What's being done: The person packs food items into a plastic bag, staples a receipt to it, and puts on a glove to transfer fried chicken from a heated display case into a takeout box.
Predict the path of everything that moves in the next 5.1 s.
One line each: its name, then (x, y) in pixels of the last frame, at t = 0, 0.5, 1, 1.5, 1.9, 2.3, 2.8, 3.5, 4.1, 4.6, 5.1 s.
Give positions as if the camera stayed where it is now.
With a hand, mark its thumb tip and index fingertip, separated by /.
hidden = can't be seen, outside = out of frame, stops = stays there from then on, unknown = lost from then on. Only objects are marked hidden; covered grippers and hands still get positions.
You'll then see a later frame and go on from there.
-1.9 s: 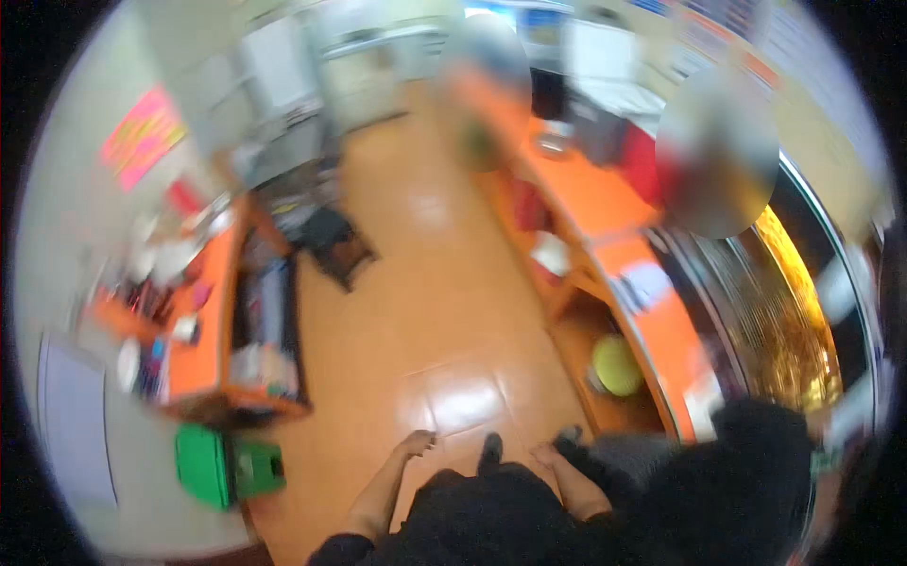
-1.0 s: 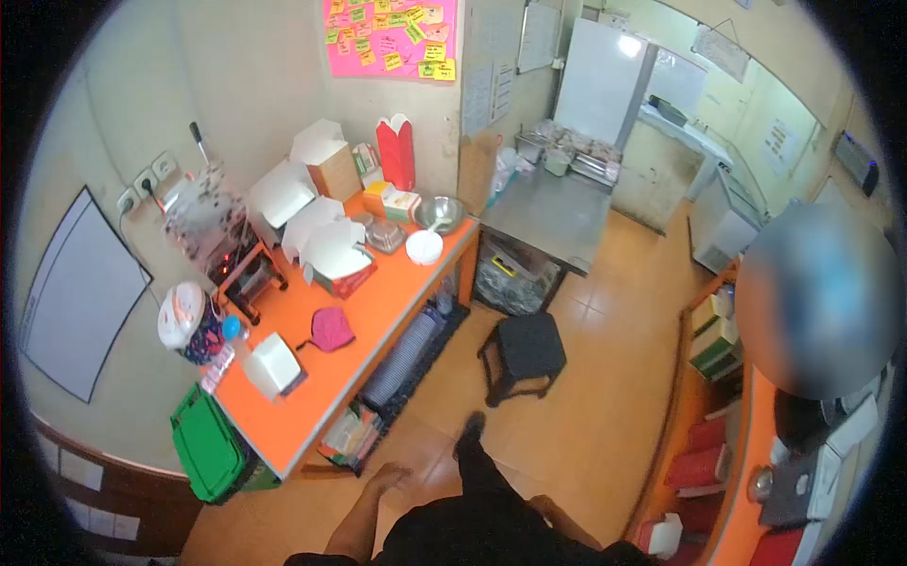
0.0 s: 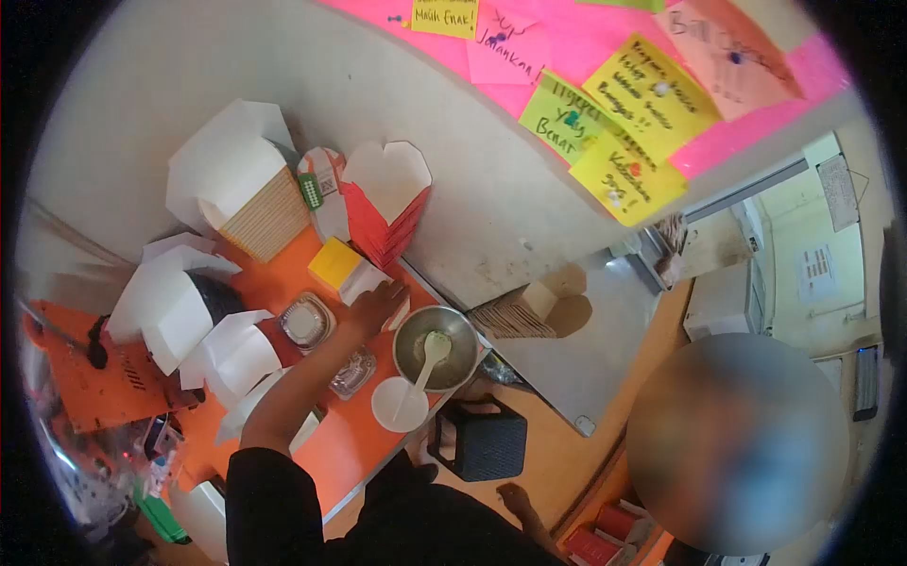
steel bowl with rice paddle: (435, 348) (435, 348) (435, 348) (505, 395) (557, 351) (565, 340) (565, 340) hidden hidden hidden hidden
green paper takeout box: hidden hidden (344, 287) (363, 290) (352, 282) (326, 269) (417, 371) outside outside outside outside
left hand: (379, 318)/(406, 287) (378, 321)/(406, 283) (344, 304)/(347, 279) (355, 309)/(351, 286) (356, 313)/(347, 282) (332, 303)/(323, 278) (313, 356)/(287, 342) outside outside outside outside
right hand: (495, 487)/(496, 488) (486, 456)/(486, 455) (462, 382)/(457, 384) (530, 418)/(522, 418) (558, 373)/(552, 369) (555, 399)/(540, 398) (516, 470)/(505, 474) outside outside outside outside

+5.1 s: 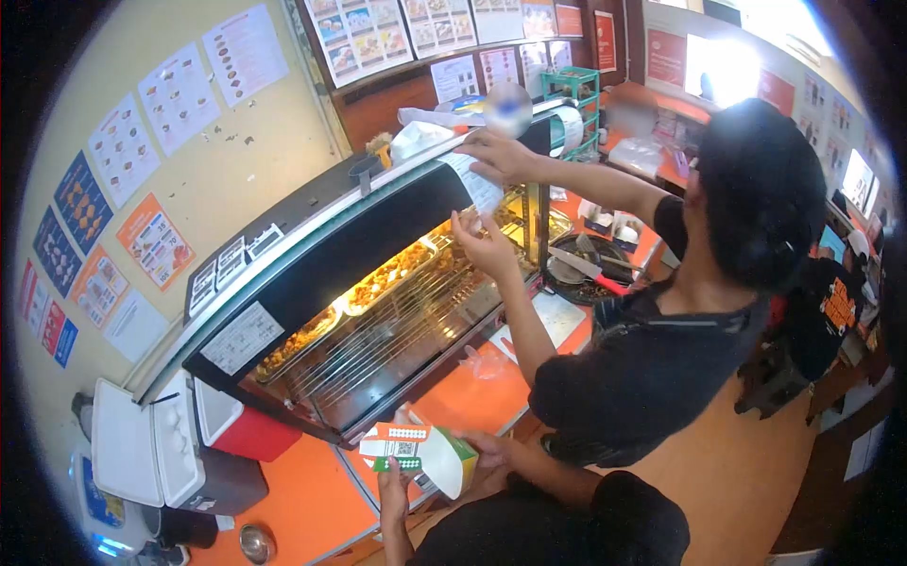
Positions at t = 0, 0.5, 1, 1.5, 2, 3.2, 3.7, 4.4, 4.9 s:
yellow paper takeout box: (397, 447) (386, 423) (372, 485) (363, 468) stops
green paper takeout box: (446, 460) (442, 437) (465, 420) (468, 409) stops
clear plastic glove: (485, 362) (485, 362) (485, 362) (485, 362) (482, 363) (491, 350) (484, 342) (487, 338) (477, 368)
left hand: (390, 455)/(403, 449) (396, 427)/(397, 418) (356, 482)/(351, 480) (355, 473)/(344, 475) (358, 474)/(351, 470) (427, 520)/(428, 522) (438, 507)/(439, 509) (445, 486)/(447, 488) (479, 447)/(468, 456)
right hand: (454, 427)/(433, 438) (444, 407)/(430, 421) (473, 396)/(471, 399) (496, 383)/(500, 375) (490, 361)/(488, 367) (502, 355)/(495, 358) (498, 341)/(491, 347) (507, 339)/(504, 335) (488, 370)/(480, 362)

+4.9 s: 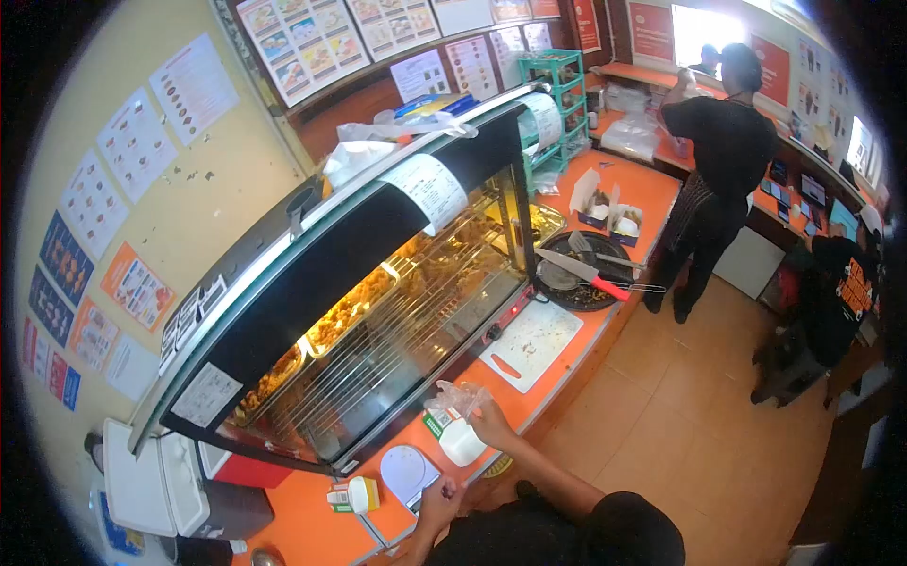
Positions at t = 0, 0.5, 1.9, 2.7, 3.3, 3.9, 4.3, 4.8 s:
yellow paper takeout box: (357, 495) (357, 495) (360, 495) (382, 471) stops
clear plastic glove: (456, 399) (462, 422) hidden hidden hidden hidden hidden hidden
sliding glass display case door: (319, 389) (319, 389) (319, 389) (319, 389) (319, 389) (319, 389) (325, 408) (347, 371)
left hand: (463, 481)/(452, 490) (458, 450)/(449, 458) (370, 507)/(379, 516) (399, 480)/(410, 485) (374, 520)/(392, 521) (360, 550)/(364, 561) (354, 562)/(366, 560) (350, 564)/(365, 562)
right hand: (467, 402)/(460, 392) (464, 406)/(457, 390) (445, 506)/(448, 501) (445, 509)/(451, 503) (432, 513)/(438, 506) (306, 485)/(292, 478) (294, 470)/(291, 458) (322, 429)/(325, 415)

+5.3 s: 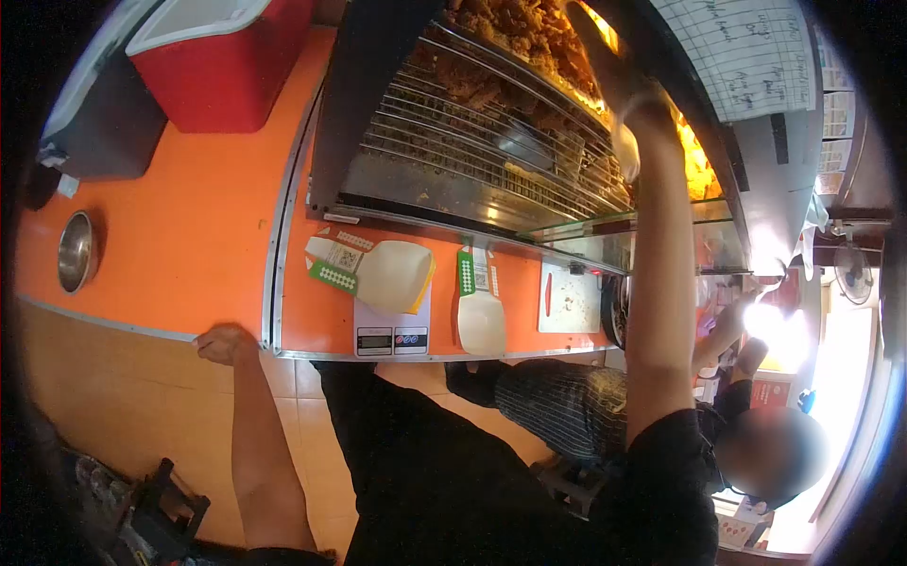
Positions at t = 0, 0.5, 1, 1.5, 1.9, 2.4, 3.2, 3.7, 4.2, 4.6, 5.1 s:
right hand: (581, 26)/(589, 11) (572, 28)/(580, 14) (571, 28)/(579, 14) (567, 26)/(576, 11) (568, 27)/(577, 11) (568, 24)/(579, 9) (578, 36)/(589, 17) (573, 31)/(587, 12) (574, 35)/(588, 13) (571, 80)/(559, 32) (477, 243)/(462, 198)

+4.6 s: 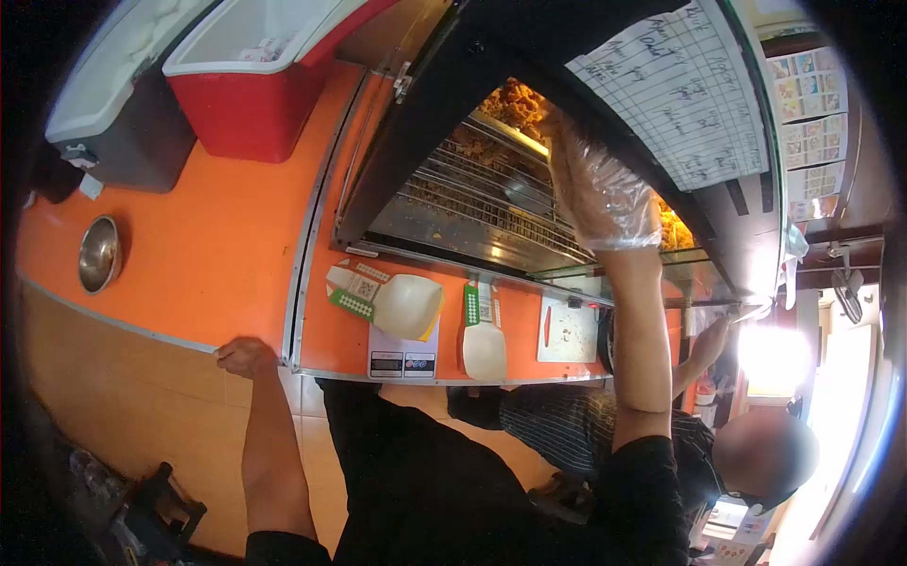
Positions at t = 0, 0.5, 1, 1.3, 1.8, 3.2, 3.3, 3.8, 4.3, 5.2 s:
yellow paper takeout box: (397, 303) (397, 303) (397, 303) (397, 303) (397, 303) (423, 315) (435, 329) (570, 356) (585, 363) (585, 363)
green paper takeout box: (483, 341) (483, 341) (483, 341) (483, 341) (483, 341) (483, 341) (483, 341) (483, 341) (508, 349) (433, 328)
left hand: (216, 344)/(230, 349) (217, 349)/(231, 353) (214, 348)/(229, 350) (215, 345)/(230, 348) (218, 344)/(224, 349) (223, 335)/(224, 347) (220, 336)/(222, 346) (209, 338)/(211, 342) (212, 342)/(218, 340) (218, 346)/(227, 351)
right hand: (565, 151)/(556, 110) (484, 286)/(475, 254) (407, 322)/(394, 303) (406, 327)/(400, 305) (511, 279)/(510, 266) (453, 316)/(451, 314) (458, 332)/(460, 310) (554, 368)/(537, 373) (507, 360)/(509, 373) (463, 301)/(455, 284)

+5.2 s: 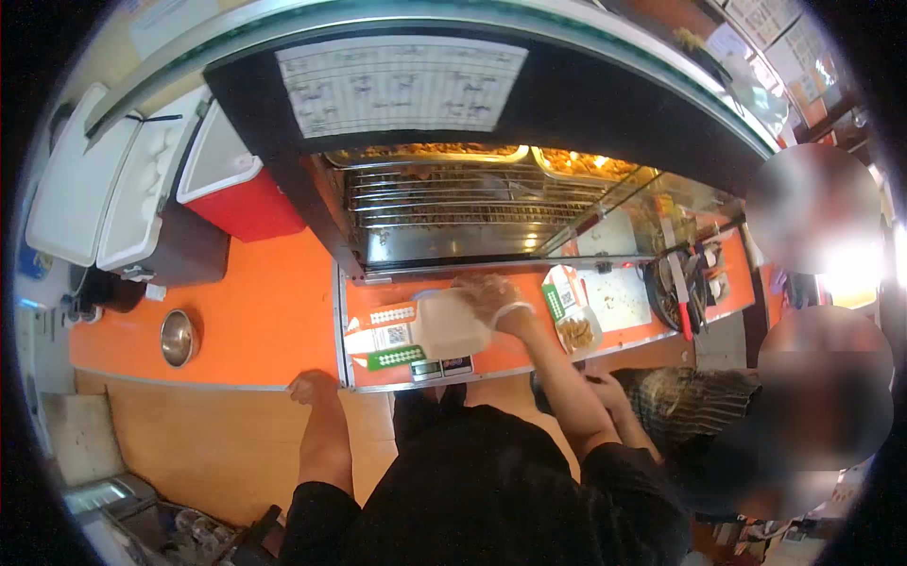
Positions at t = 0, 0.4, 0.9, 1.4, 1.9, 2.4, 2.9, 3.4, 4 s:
green paper takeout box: (435, 327) (420, 320) (405, 325) stops
left hand: (289, 384)/(299, 388) (302, 372)/(302, 383) (289, 378)/(299, 386) (293, 373)/(297, 382) (303, 373)/(291, 388) (304, 370)/(290, 383) (297, 377)/(296, 388) (290, 385)/(303, 385) (289, 385)/(302, 387)
right hand: (462, 297)/(454, 284) (447, 291)/(448, 280) (442, 145)/(424, 112) (427, 79)/(423, 45) (424, 72)/(425, 39) (418, 73)/(423, 40) (420, 61)/(429, 27) (398, 162)/(404, 135) (416, 331)/(405, 319)

